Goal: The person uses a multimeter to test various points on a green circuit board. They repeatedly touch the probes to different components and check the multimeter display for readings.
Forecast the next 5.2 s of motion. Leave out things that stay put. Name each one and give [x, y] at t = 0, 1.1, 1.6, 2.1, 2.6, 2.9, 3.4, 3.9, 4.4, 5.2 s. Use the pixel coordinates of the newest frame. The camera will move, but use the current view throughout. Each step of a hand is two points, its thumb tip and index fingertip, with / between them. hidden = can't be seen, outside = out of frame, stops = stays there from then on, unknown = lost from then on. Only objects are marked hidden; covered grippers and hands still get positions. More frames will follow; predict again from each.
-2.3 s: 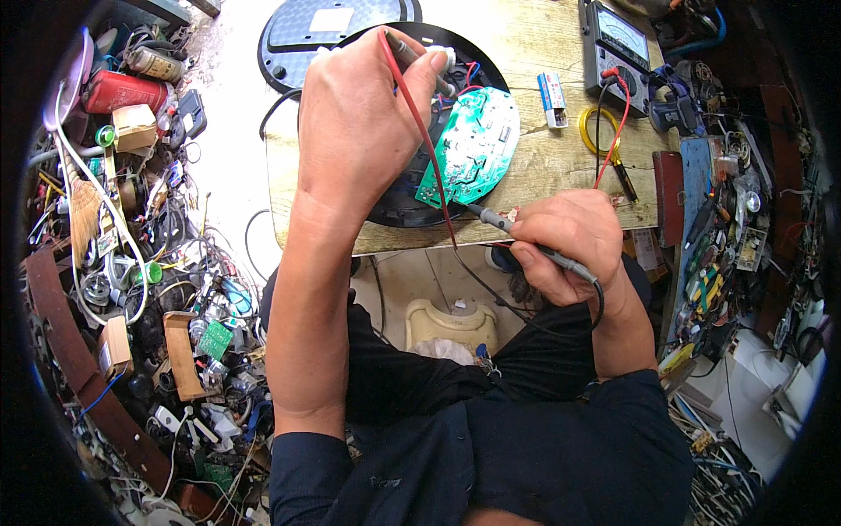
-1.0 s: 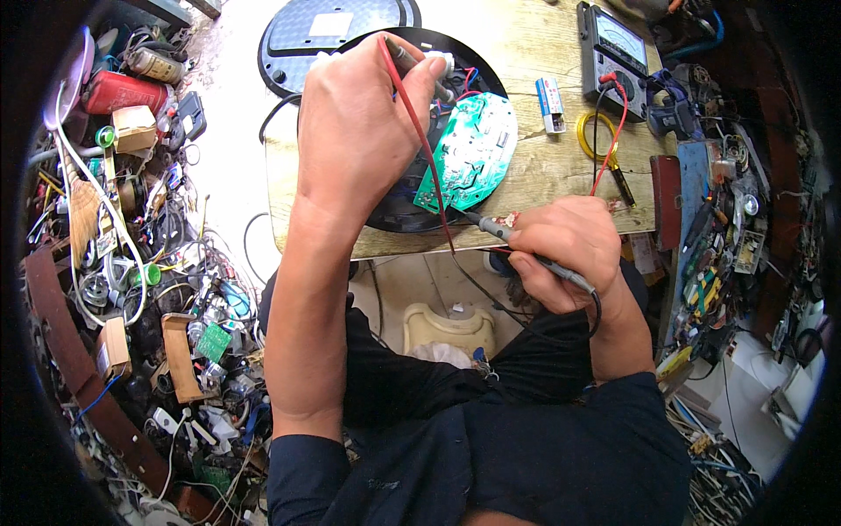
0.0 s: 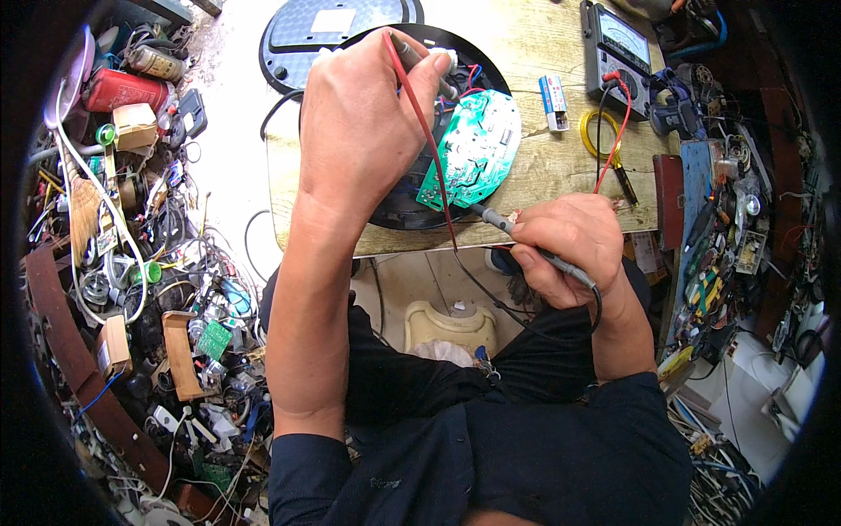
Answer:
grey multimeter probe with black lead: [531, 239] [538, 236] [557, 205] [559, 195] [557, 196] [559, 195] [562, 198] [563, 205] [563, 204] [575, 194]
right hand: [514, 244]/[521, 232] [522, 242]/[524, 223] [534, 221]/[551, 194] [540, 204]/[555, 183] [537, 203]/[553, 183] [540, 200]/[558, 180] [544, 203]/[559, 185] [547, 207]/[560, 190] [548, 207]/[561, 193] [559, 195]/[573, 183]

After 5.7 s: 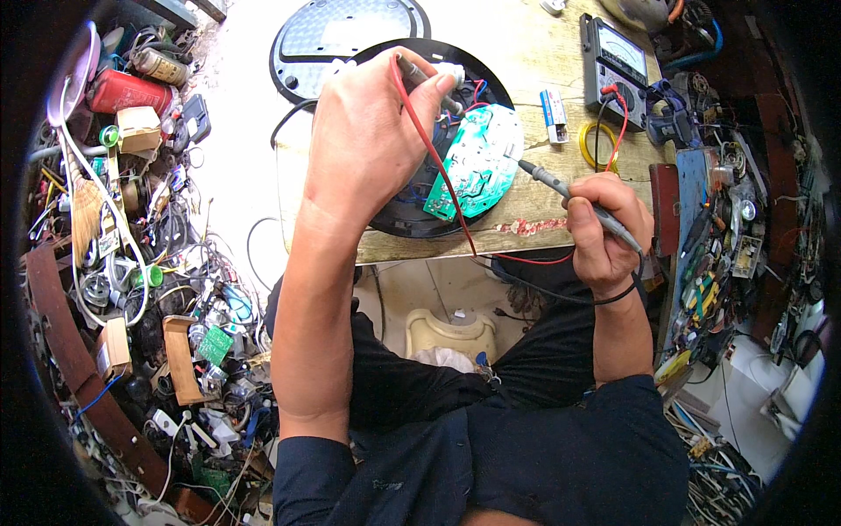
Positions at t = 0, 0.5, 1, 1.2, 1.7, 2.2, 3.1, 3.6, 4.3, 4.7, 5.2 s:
grey multimeter probe with black lead: [580, 201] [571, 203] [568, 206] [565, 208] [550, 213] [550, 210] [551, 215] [540, 219] [553, 213] [548, 212] [546, 211]
right hand: [567, 201]/[577, 190] [557, 204]/[568, 192] [556, 206]/[566, 195] [551, 208]/[560, 198] [535, 213]/[543, 203] [534, 211]/[542, 202] [534, 215]/[542, 205] [524, 222]/[533, 213] [536, 213]/[545, 204] [532, 209]/[541, 201] [530, 209]/[538, 202]

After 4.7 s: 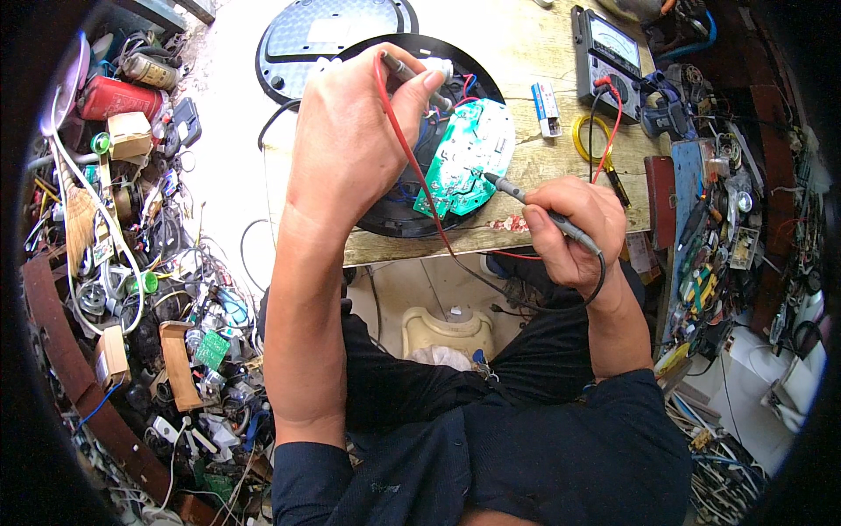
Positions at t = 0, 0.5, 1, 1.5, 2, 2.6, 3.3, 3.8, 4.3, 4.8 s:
grey multimeter probe with black lead: [541, 208] [540, 206] [540, 207] [540, 207] [539, 207] [540, 207] [531, 213] [523, 214] [522, 217] [550, 222]
right hand: [525, 205]/[534, 197] [523, 205]/[531, 198] [521, 206]/[531, 201] [521, 206]/[531, 201] [521, 203]/[530, 202] [521, 206]/[530, 199] [511, 214]/[521, 206] [505, 218]/[513, 209] [505, 218]/[512, 209] [529, 226]/[543, 211]

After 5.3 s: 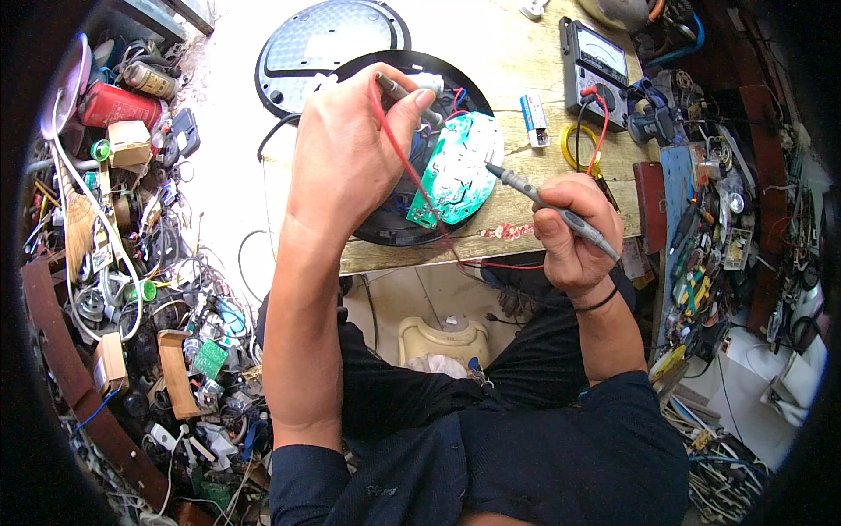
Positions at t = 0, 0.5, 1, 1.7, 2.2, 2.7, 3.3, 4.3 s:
grey multimeter probe with black lead: [552, 205] [535, 211] [528, 210] [527, 209] [524, 207] [517, 208] [515, 208] [510, 215]
right hand: [524, 212]/[542, 191] [512, 207]/[523, 197] [505, 207]/[516, 197] [504, 209]/[514, 196] [503, 208]/[512, 195] [495, 209]/[504, 196] [494, 207]/[502, 196] [485, 213]/[494, 200]

